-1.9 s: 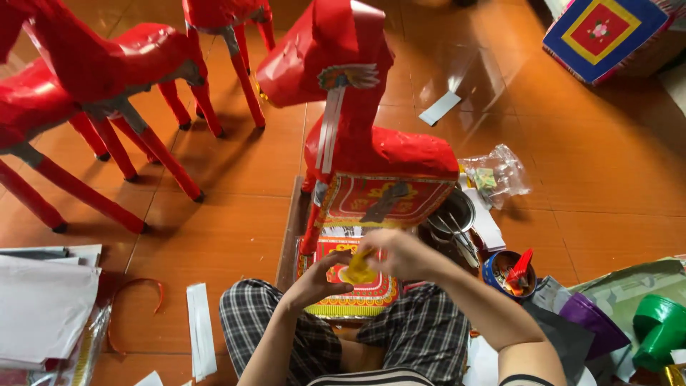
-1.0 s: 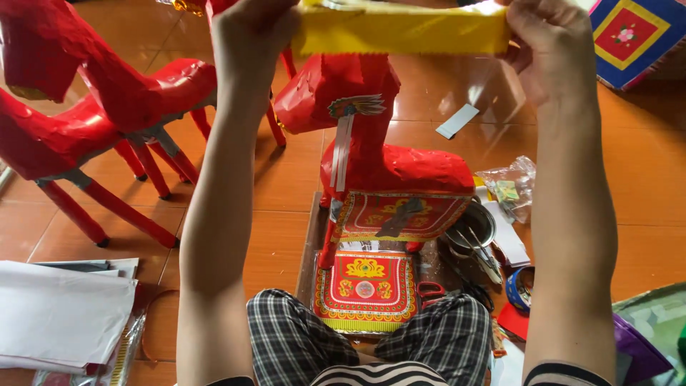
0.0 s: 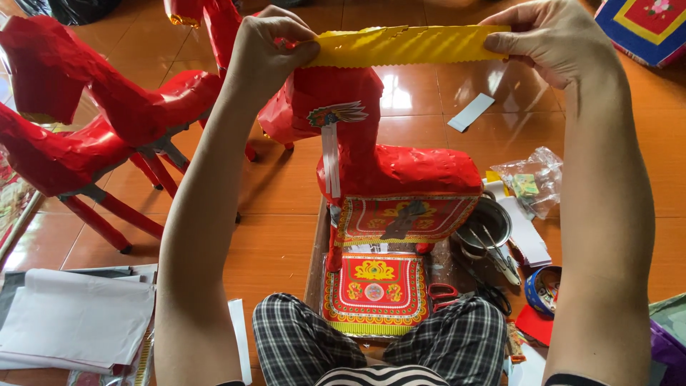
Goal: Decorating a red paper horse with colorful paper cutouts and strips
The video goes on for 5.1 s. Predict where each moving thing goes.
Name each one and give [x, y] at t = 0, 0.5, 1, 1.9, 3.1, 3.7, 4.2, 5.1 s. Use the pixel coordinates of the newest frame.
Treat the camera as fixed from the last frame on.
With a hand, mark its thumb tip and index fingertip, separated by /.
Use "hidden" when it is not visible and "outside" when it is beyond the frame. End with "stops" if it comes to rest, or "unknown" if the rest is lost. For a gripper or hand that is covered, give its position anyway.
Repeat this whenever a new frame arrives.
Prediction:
red paper horse: [384, 169] [384, 169] [384, 169] [384, 169] [381, 165] [382, 186] [386, 191] [414, 164]
yellow fringed paper mane: [403, 45] [402, 53] [369, 71] [356, 75] [365, 71] [363, 75] [391, 141] [391, 141]
left hand: [320, 50]/[319, 41] [313, 53]/[321, 45] [306, 53]/[307, 42] [301, 48]/[300, 39] [299, 40]/[292, 25] [305, 55]/[302, 38] [251, 133]/[257, 126] [343, 289]/[336, 269]
right hand: [490, 41]/[485, 22] [485, 49]/[480, 34] [440, 102]/[438, 95] [378, 141]/[380, 132] [373, 125]/[390, 99] [408, 193]/[412, 179] [399, 278]/[394, 270] [326, 184]/[341, 176]

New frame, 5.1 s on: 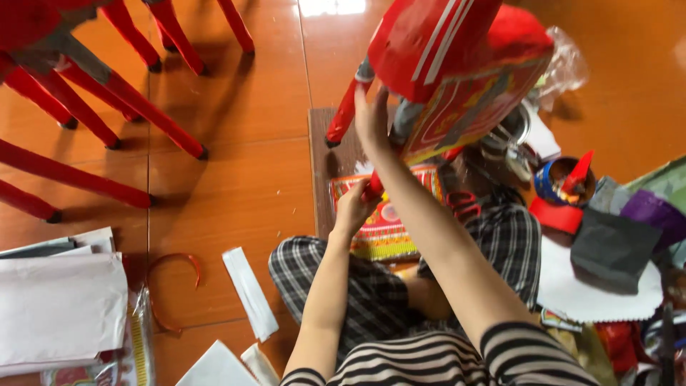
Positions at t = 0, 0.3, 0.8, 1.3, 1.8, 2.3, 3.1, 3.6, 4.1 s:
red paper horse: [456, 48] [445, 51] [365, 88] [388, 107] [376, 115] [400, 107] [422, 109] [410, 118] [410, 118]
thin glue brush stick: hidden hidden hidden hidden hidden hidden hidden [498, 151] [488, 163]
left hand: [382, 202]/[373, 184] [365, 187]/[359, 171] [332, 182]/[305, 170] [338, 190]/[324, 187] [343, 198]/[330, 187] [339, 202]/[325, 198] [348, 200]/[332, 198] [340, 221]/[322, 205] [331, 230]/[324, 224]
right hand: [364, 84]/[374, 74] [363, 65]/[371, 64] [438, 118]/[436, 102] [461, 128]/[459, 123] [527, 124]/[513, 103] [358, 174]/[362, 175] [341, 176]/[337, 168] [502, 168]/[502, 159] [515, 184]/[511, 179]

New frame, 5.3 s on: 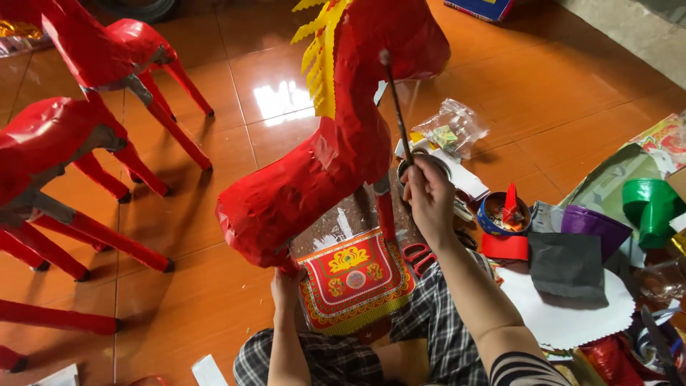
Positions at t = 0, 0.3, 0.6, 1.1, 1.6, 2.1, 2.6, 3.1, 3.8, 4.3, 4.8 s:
red paper horse: [305, 182] [302, 186] [303, 186] [307, 188] [306, 185] [306, 189] [286, 201] [276, 203] [286, 192] [296, 183] [112, 309]
thin glue brush stick: [399, 113] [393, 109] [418, 115] [444, 174] [431, 202] [416, 204] [277, 278] [373, 218] [382, 215] [400, 166] [430, 181]
left hand: [306, 267]/[289, 263] [306, 267]/[291, 264] [306, 264]/[290, 265] [302, 283]/[280, 274] [300, 282]/[284, 271] [304, 279]/[286, 273] [306, 276]/[288, 272] [302, 279]/[285, 275] [299, 275]/[284, 274] [297, 273]/[283, 275] [293, 293]/[287, 291]
right hand: [412, 168]/[402, 157] [407, 159]/[402, 150] [419, 154]/[423, 149] [446, 187]/[448, 188] [436, 233]/[432, 231] [427, 238]/[426, 235] [314, 286]/[313, 283] [394, 244]/[390, 239] [396, 236]/[394, 229] [411, 195]/[413, 194] [459, 199]/[455, 196]

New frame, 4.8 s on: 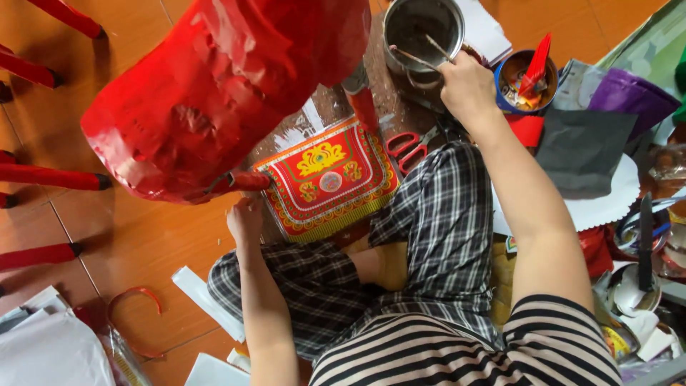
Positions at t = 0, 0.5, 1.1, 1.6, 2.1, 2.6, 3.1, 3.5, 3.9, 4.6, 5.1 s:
thin glue brush stick: [415, 59] hidden hidden hidden [312, 182] [403, 105] [379, 83] stops
narrow white paper strip: hidden hidden hidden hidden hidden hidden hidden [187, 326] [193, 330] [146, 319] [264, 238]
left hand: [262, 200]/[255, 198] [309, 217]/[304, 201] [314, 219]/[309, 197] [313, 216]/[307, 198] [316, 211]/[310, 196] [240, 240]/[240, 232] [172, 374]/[169, 371] [162, 282]/[153, 281] [156, 275]/[150, 276] [135, 291]/[136, 293] [238, 205]/[231, 191]
right hand: [450, 79]/[447, 75] [428, 179]/[418, 170] [391, 229]/[382, 221] [374, 219]/[368, 200] [348, 199]/[337, 183] [417, 133]/[413, 116] [346, 152]/[348, 153] [356, 170]/[354, 159] [352, 169]/[350, 155] [353, 171]/[351, 156] [250, 203]/[230, 184]

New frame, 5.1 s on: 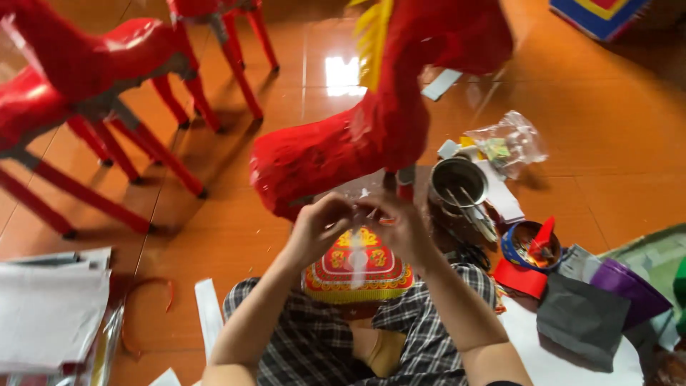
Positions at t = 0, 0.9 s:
red paper horse: [343, 148] [364, 132]
narrow white paper strip: [357, 252] [444, 67]
left hand: [350, 220]/[351, 208] [441, 27]/outside
right hand: [360, 222]/[358, 201] [443, 20]/[462, 27]

